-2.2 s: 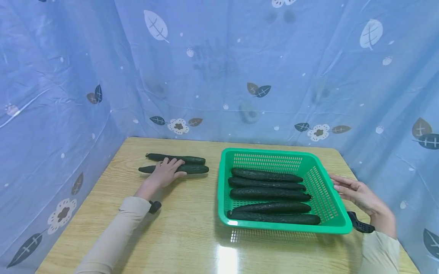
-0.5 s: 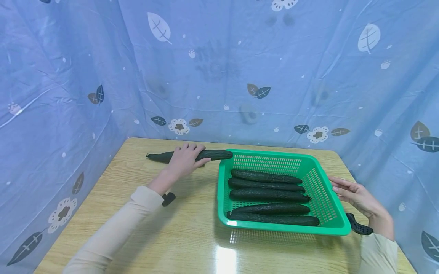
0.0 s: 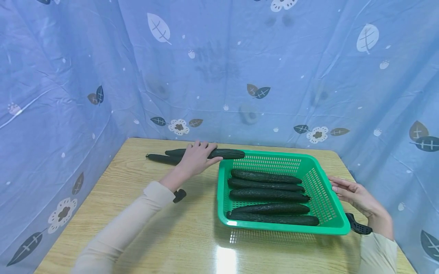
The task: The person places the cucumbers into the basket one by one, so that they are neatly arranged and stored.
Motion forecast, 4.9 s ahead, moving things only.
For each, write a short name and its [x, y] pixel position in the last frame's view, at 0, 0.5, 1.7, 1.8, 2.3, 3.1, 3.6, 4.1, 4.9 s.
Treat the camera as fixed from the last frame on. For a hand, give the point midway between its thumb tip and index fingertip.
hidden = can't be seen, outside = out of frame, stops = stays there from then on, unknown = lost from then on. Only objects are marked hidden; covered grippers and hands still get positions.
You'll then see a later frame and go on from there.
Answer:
dark green cucumber: [205, 153] [218, 154] [248, 158] [251, 159] [264, 168] [267, 178] [266, 180] [266, 183] [265, 184]
left hand: [221, 152] [234, 154] [267, 157] [269, 158] [282, 166] [285, 176] [283, 179] [279, 182] [269, 173]

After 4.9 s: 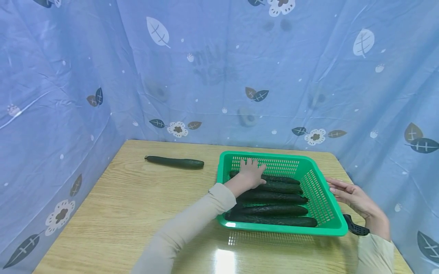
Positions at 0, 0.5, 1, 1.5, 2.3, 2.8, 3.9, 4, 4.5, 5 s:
left hand: [268, 174] [255, 167] [242, 162] [221, 159] [194, 162] [192, 161] [191, 161] [192, 162] [192, 158] [193, 153]

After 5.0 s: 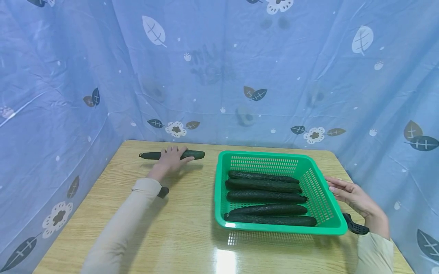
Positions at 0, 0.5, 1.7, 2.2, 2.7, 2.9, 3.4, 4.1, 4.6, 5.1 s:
dark green cucumber: [172, 155] [172, 152] [203, 156] [221, 160] [238, 166] [245, 171] [262, 183] [266, 194] [266, 196] hidden
left hand: [191, 153] [192, 147] [226, 153] [245, 158] [263, 167] [271, 171] [288, 185] [289, 194] [286, 197] unknown

